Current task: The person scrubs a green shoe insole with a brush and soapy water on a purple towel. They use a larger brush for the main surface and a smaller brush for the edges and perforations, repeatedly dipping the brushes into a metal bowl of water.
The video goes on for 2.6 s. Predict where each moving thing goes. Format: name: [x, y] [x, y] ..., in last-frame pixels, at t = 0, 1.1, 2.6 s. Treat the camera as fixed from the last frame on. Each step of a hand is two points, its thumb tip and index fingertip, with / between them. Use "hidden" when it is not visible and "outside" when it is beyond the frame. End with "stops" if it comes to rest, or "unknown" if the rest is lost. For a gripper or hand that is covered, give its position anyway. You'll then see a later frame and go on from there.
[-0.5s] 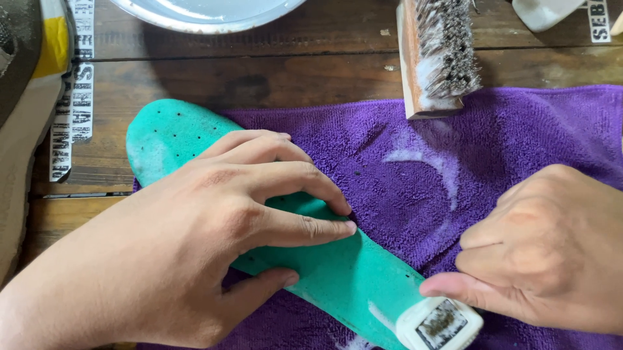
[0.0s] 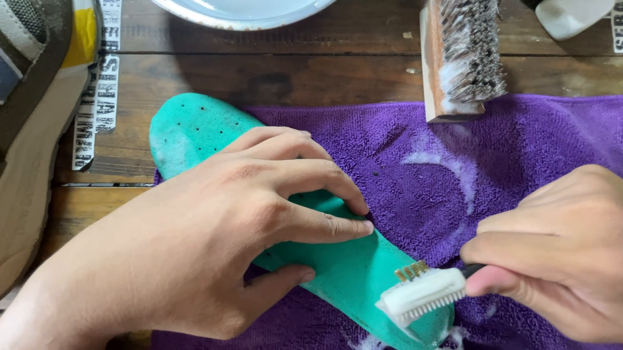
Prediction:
small white-headed brush with black handle: [428, 293] [461, 315] [415, 253]
right hand: [472, 289]/[472, 272] [498, 306]/[545, 299] [454, 246]/[438, 226]

